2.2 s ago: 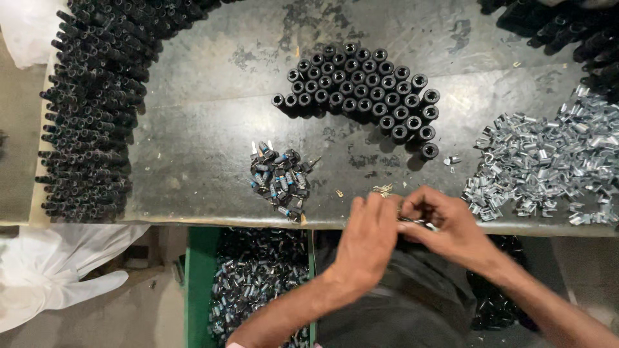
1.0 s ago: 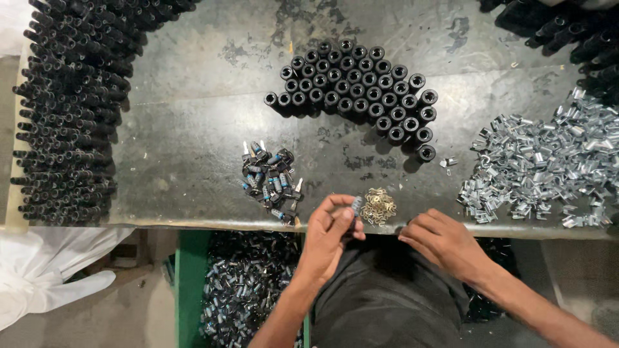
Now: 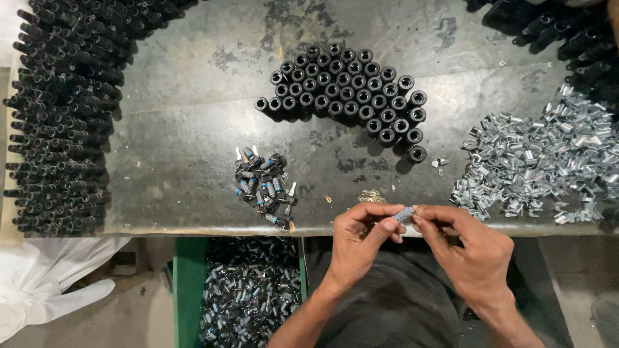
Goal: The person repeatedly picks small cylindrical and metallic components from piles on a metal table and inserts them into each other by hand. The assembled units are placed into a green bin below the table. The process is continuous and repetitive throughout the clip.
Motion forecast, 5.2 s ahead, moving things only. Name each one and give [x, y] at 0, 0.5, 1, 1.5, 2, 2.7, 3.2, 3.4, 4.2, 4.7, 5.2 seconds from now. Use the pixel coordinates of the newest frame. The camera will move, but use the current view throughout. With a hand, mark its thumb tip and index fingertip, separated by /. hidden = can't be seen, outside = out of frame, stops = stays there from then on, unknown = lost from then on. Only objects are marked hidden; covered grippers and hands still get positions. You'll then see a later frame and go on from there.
black cylindrical lock housing: [387, 137] [387, 137] [390, 142] [374, 213] hidden hidden [357, 223] [362, 225] [338, 217] [359, 233] [356, 226]
metal lock core with key: [402, 216] [415, 215] [436, 208] [384, 215] hidden hidden [368, 232] [372, 230] [412, 201] [417, 207] [424, 215]
left hand: [392, 221]/[399, 209] [404, 224]/[409, 215] [398, 162]/[391, 154] [376, 223]/[383, 203] [360, 226]/[373, 216] [351, 236]/[352, 224] [356, 234]/[357, 213] [357, 227]/[358, 212] [356, 214]/[354, 204] [362, 238]/[369, 216] [361, 230]/[368, 202]
right hand: [421, 219]/[428, 210] [423, 218]/[417, 206] [445, 198]/[420, 190] [388, 225]/[387, 210] [380, 232]/[380, 221] [366, 237]/[366, 228] [365, 226]/[360, 215] [371, 223]/[368, 212] [405, 211]/[409, 197] [386, 231]/[385, 222] [372, 237]/[364, 219]

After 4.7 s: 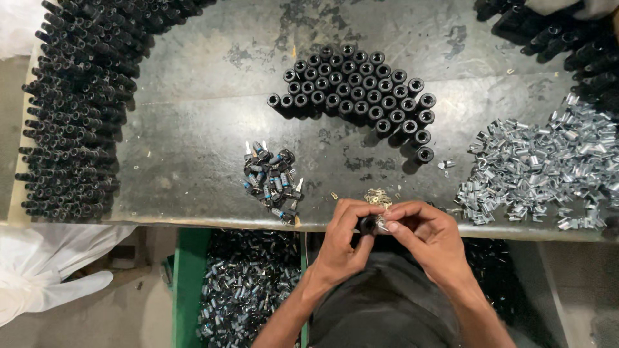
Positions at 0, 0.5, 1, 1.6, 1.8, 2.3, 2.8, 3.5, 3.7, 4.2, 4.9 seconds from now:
black cylindrical lock housing: [368, 224] [365, 218] [363, 212] [372, 222] [359, 222] [345, 210] [353, 214] [358, 219] [356, 208] [360, 217] [361, 225]
metal lock core with key: [426, 203] [433, 209] [424, 210] [394, 220] [377, 221] [365, 211] [380, 219] [380, 248] [389, 237] [391, 205] [391, 217]
left hand: [370, 231]/[378, 209] [369, 222]/[378, 194] [375, 213]/[374, 198] [392, 229]/[394, 215] [379, 226]/[379, 221] [359, 208]/[364, 204] [373, 218]/[374, 208] [379, 217]/[371, 211] [374, 203]/[367, 199] [383, 210]/[376, 204] [384, 223]/[390, 215]
right hand: [394, 226]/[392, 217] [380, 229]/[373, 211] [418, 223]/[415, 203] [401, 225]/[391, 200] [402, 225]/[405, 188] [406, 242]/[405, 228] [399, 224]/[398, 210] [393, 227]/[403, 226] [388, 239]/[396, 242] [404, 218]/[406, 211] [404, 219]/[415, 216]

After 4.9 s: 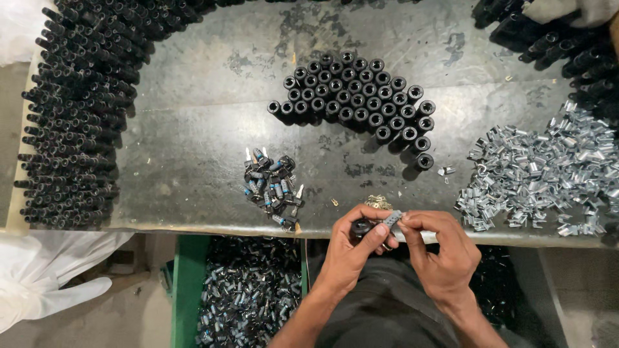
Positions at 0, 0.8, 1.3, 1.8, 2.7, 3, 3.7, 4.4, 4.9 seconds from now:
black cylindrical lock housing: [361, 230] [369, 231] [375, 231] hidden hidden hidden hidden hidden hidden
black cylindrical lock housing: [383, 134] [383, 134] [383, 134] [383, 134] [383, 134] [383, 134] [383, 134] [383, 134] [386, 176]
metal lock core with key: [391, 221] [402, 224] [435, 227] [383, 231] hidden hidden hidden hidden hidden
metal lock core with key: hidden hidden hidden hidden hidden hidden [313, 182] [399, 210] [406, 191]
left hand: [384, 227]/[390, 220] [395, 231]/[399, 222] [400, 235]/[390, 221] [366, 231]/[381, 217] [273, 167]/[274, 156] [290, 170]/[285, 160] [314, 184]/[311, 175] [387, 205]/[385, 205] [390, 184]/[390, 165]
right hand: [403, 223]/[414, 220] [410, 227]/[421, 224] [435, 230]/[422, 219] [386, 246]/[383, 234] [395, 264]/[387, 244] [361, 242]/[360, 221] [369, 221]/[364, 216] [403, 207]/[391, 201] [413, 198]/[400, 179]

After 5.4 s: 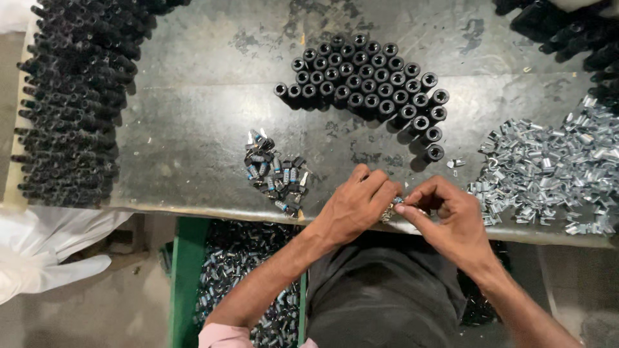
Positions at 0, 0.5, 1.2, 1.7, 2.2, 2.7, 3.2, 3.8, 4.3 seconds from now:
metal lock core with key: hidden hidden hidden hidden [301, 179] [338, 212] [345, 220] [345, 223] [373, 220]
left hand: [383, 200]/[395, 188] [375, 213]/[385, 200] [297, 177]/[291, 170] [308, 179]/[297, 165] [310, 176]/[306, 174] [353, 217]/[350, 213] [361, 222]/[363, 226] [365, 228]/[365, 228] [360, 219]/[376, 216]
right hand: [400, 207]/[408, 198] [396, 222]/[389, 214] [386, 257]/[379, 237] [356, 224]/[358, 216] [367, 213]/[364, 199] [369, 227]/[366, 216] [369, 231]/[372, 223] [382, 242]/[385, 224] [388, 230]/[387, 219]

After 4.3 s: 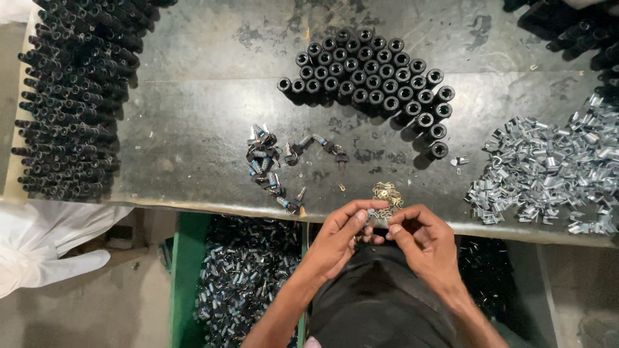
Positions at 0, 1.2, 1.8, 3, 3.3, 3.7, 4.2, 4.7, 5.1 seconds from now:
black cylindrical lock housing: [438, 150] [442, 147] [416, 199] hidden hidden hidden hidden hidden hidden
metal lock core with key: [378, 216] [497, 205] [428, 208] hidden hidden hidden hidden hidden hidden
metal lock core with key: [300, 146] [300, 146] [300, 146] [309, 174] [338, 193] [355, 199] [376, 204] [402, 207] [416, 206]
left hand: [365, 215]/[380, 212] [447, 176]/[439, 160] [410, 206]/[425, 189] [306, 175]/[310, 174] [335, 189]/[340, 198] [349, 204]/[349, 202] [369, 209]/[369, 206] [393, 213]/[392, 206] [406, 210]/[409, 206]
right hand: [392, 226]/[392, 216] [499, 209]/[485, 199] [429, 220]/[429, 202] [366, 233]/[364, 203] [370, 232]/[367, 203] [389, 223]/[385, 212] [390, 209]/[396, 202] [421, 218]/[426, 207] [431, 210]/[439, 204]

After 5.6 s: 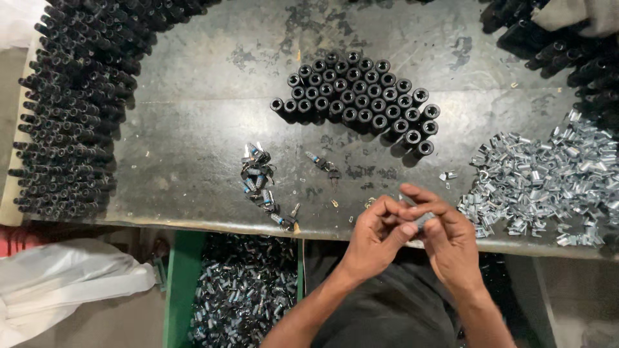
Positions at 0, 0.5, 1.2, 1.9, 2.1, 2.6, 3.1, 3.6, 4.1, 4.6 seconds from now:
black cylindrical lock housing: [380, 122] [383, 143] hidden hidden hidden hidden hidden hidden hidden hidden
black cylindrical lock housing: [277, 104] [277, 104] [277, 104] [277, 104] [277, 104] [277, 104] [277, 104] [277, 104] [277, 104] [314, 168]
metal lock core with key: [422, 220] [431, 210] [372, 227] hidden hidden hidden hidden hidden hidden hidden
metal lock core with key: [319, 161] [319, 161] [319, 161] [319, 161] [321, 153] [315, 208] [350, 224] [354, 220] [391, 202] [360, 186]
left hand: [411, 220]/[408, 212] [389, 158]/[383, 151] [363, 221]/[374, 213] [345, 181]/[323, 187] [326, 149]/[309, 143] [316, 210]/[319, 199] [343, 222]/[352, 214] [349, 223]/[355, 211] [302, 150]/[274, 126] [314, 176]/[318, 154]
right hand: [431, 219]/[416, 208] [424, 207]/[414, 201] [381, 236]/[379, 221] [454, 281]/[451, 256] [376, 239]/[374, 222] [357, 253]/[355, 240] [372, 226]/[365, 215] [364, 223]/[368, 213] [395, 201]/[377, 194] [366, 194]/[352, 179]

